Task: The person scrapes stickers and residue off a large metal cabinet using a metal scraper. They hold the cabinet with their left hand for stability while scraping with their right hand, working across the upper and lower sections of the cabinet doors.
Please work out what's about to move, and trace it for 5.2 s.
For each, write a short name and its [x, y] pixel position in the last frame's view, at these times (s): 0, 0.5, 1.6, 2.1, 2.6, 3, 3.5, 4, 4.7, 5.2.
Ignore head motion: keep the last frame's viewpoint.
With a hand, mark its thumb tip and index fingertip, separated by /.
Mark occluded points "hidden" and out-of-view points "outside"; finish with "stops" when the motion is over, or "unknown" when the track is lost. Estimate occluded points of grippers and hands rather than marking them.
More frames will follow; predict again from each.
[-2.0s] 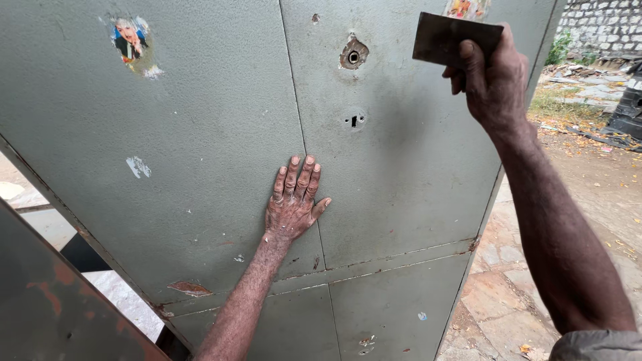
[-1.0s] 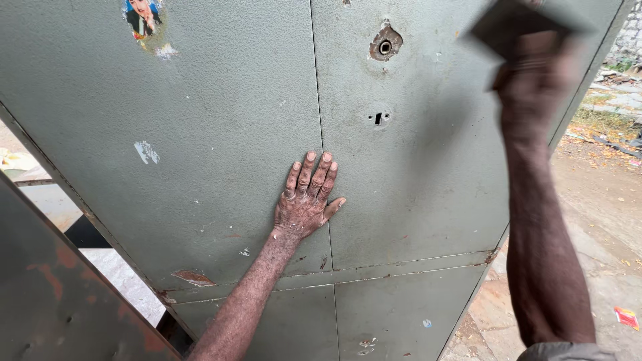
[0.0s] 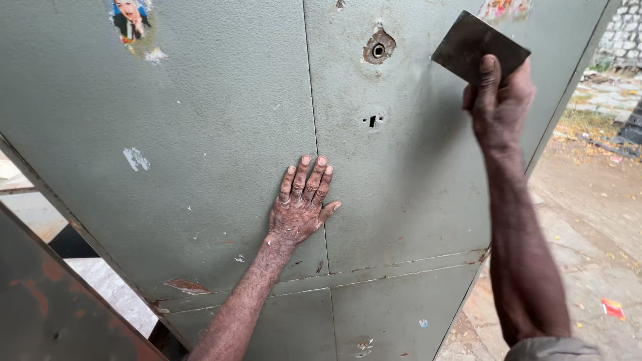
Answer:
flat rectangular metal scraper: [480, 50] [512, 36] [495, 54] [473, 55] [516, 48] [506, 46] [507, 23] [508, 4] [503, 16] [478, 14]
right hand: [507, 55]/[507, 53] [520, 49]/[511, 58] [505, 60]/[498, 59] [506, 64]/[502, 57] [510, 63]/[500, 61] [511, 52]/[502, 49] [510, 22]/[508, 29] [510, 5]/[506, 23] [518, 7]/[515, 14] [497, 30]/[505, 34]

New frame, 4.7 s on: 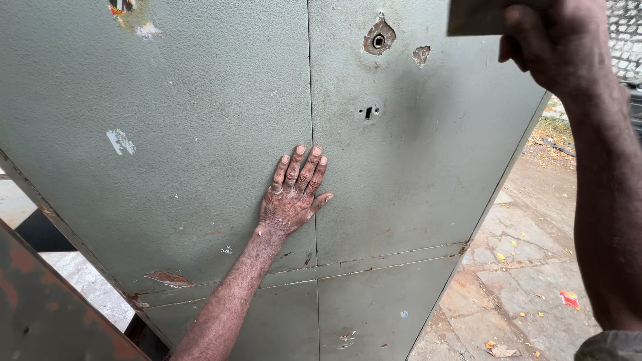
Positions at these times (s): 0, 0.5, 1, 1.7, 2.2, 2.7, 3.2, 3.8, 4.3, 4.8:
flat rectangular metal scraper: [497, 14] [471, 12] [455, 10] [490, 18] [606, 38] [538, 208] [503, 201] [516, 129] outside outside
left hand: [331, 198]/[327, 160] [333, 198]/[328, 161] [337, 198]/[333, 161] [337, 198]/[334, 161] [332, 198]/[327, 163] [344, 161]/[339, 114] [374, 73]/[386, 7] [375, 63]/outside [370, 66]/[370, 5] [370, 65]/[371, 5]
right hand: [512, 6]/[508, 13] [489, 29]/[496, 33] [485, 17]/[491, 22] [496, 36]/[489, 38] [591, 57]/[586, 55] [537, 205]/[543, 206] [501, 214]/[507, 199] [509, 134]/[518, 102] [520, 11]/outside outside

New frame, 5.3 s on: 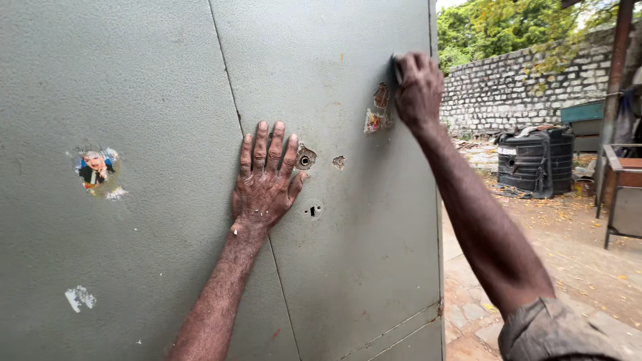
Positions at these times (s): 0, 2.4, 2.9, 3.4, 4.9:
flat rectangular metal scraper: [396, 68] outside outside outside outside
right hand: [395, 93]/[396, 85] outside outside outside outside

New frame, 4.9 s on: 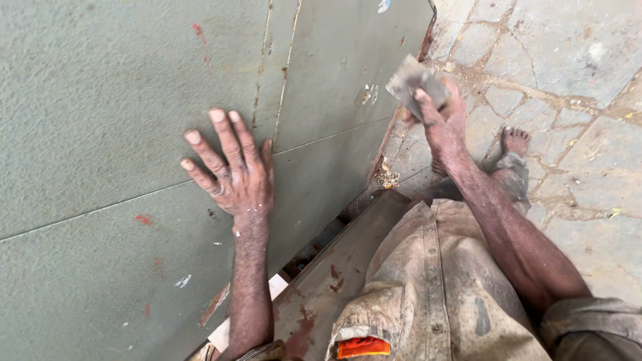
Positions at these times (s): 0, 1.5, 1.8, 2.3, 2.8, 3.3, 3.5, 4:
flat rectangular metal scraper: [417, 87] [342, 60] [379, 60] [338, 63] [355, 57] [367, 61] [339, 56] [369, 49]
left hand: [264, 145]/[232, 123] [290, 147]/[271, 125] [289, 150]/[270, 127] stops
right hand: [422, 95]/[423, 91] [355, 89]/[359, 73] [356, 84]/[346, 92] [344, 82]/[345, 93] [352, 80]/[348, 100] [350, 80]/[348, 86] [349, 87]/[347, 83] [359, 67]/[369, 64]

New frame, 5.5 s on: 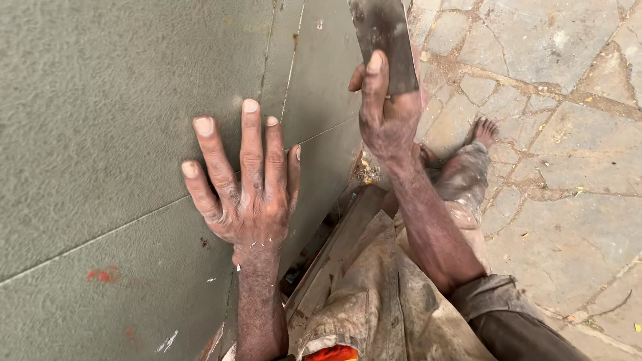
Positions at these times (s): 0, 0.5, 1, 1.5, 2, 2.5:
flat rectangular metal scraper: [385, 44] [376, 60] [345, 45] [348, 51] [378, 43] [430, 22]
right hand: [368, 66]/[356, 64] [364, 68]/[362, 58] [367, 53]/[365, 64] [352, 64]/[359, 53] [370, 61]/[365, 68] [421, 48]/[444, 34]

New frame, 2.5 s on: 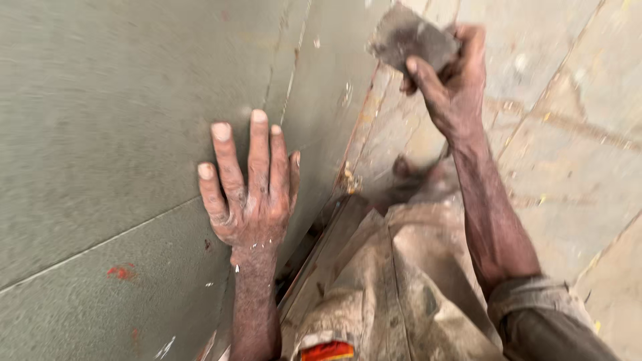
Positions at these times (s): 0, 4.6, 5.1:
flat rectangular metal scraper: [413, 44] outside outside
right hand: [405, 66]/[426, 55] outside outside

